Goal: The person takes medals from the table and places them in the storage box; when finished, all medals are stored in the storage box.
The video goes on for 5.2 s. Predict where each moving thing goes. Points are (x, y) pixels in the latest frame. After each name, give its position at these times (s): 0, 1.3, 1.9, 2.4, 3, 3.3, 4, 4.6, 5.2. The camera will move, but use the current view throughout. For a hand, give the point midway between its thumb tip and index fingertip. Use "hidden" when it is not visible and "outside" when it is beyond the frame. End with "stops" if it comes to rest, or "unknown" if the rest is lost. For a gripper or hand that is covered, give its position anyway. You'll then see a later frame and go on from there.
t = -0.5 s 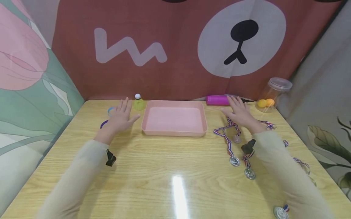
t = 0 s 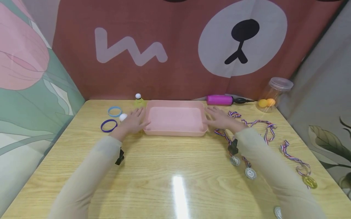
pink plastic tray: (175, 119) (177, 133) (176, 146) (177, 149) stops
silver medal with striped ribbon: (237, 139) (237, 139) (237, 139) (237, 139) (237, 139) (237, 139) (238, 138) (244, 128) (254, 104)
left hand: (148, 114) (148, 134) (146, 148) (146, 152) unknown
right hand: (206, 114) (210, 136) (213, 149) (213, 152) (232, 134) (239, 137) (241, 139) (246, 126) (259, 101)

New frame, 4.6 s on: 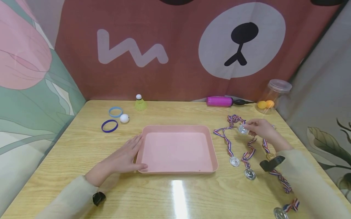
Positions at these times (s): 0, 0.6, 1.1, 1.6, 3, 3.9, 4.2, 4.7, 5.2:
silver medal with striped ribbon: (243, 129) (253, 105) (244, 104) (210, 121) (153, 129) (152, 165) (150, 166) (148, 167) (148, 167)
right hand: (246, 126) (258, 102) (247, 98) (211, 115) (155, 126) (156, 161) (154, 163) (154, 163) (172, 152)

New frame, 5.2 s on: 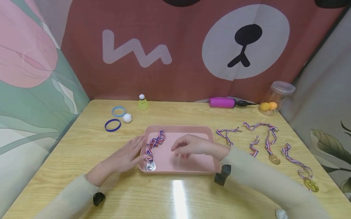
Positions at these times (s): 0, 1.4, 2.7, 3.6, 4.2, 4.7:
silver medal with striped ribbon: (237, 163) (237, 163) (240, 144) (229, 121) (198, 132) (181, 139)
right hand: (175, 152) (237, 156) (244, 138) (232, 112) (198, 124) (179, 131)

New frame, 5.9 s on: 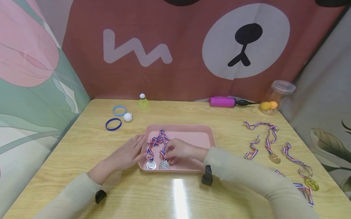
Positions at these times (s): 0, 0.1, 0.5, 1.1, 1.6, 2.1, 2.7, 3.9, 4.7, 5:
silver medal with striped ribbon: (252, 175) (252, 175) (252, 175) (252, 175) (252, 175) (252, 175) (252, 175) (252, 166) (253, 143) (249, 133)
right hand: (166, 158) (166, 159) (165, 159) (171, 154) (198, 141) (238, 144) (251, 164) (254, 157) (256, 132) (250, 122)

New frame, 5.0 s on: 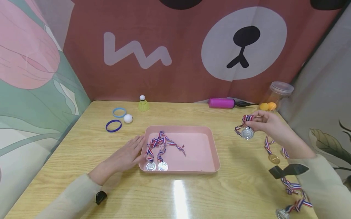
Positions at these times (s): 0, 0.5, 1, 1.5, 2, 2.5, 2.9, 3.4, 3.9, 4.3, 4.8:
silver medal with striped ribbon: (247, 133) (220, 133) (195, 137) (179, 145) (176, 161) (174, 166) stops
right hand: (249, 122) (220, 122) (193, 127) (177, 136) (174, 151) (173, 156) (174, 157) (176, 155) (191, 146) (227, 133) (267, 140)

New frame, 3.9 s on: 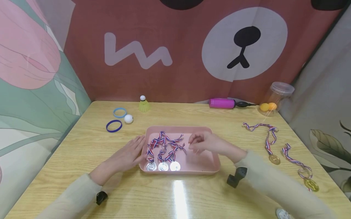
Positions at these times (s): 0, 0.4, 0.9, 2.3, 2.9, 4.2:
bronze medal with striped ribbon: (274, 159) (274, 159) (274, 159) (271, 157) (272, 150) (258, 124)
right hand: (192, 146) (227, 133) (268, 140) (271, 153) (273, 145) (261, 114)

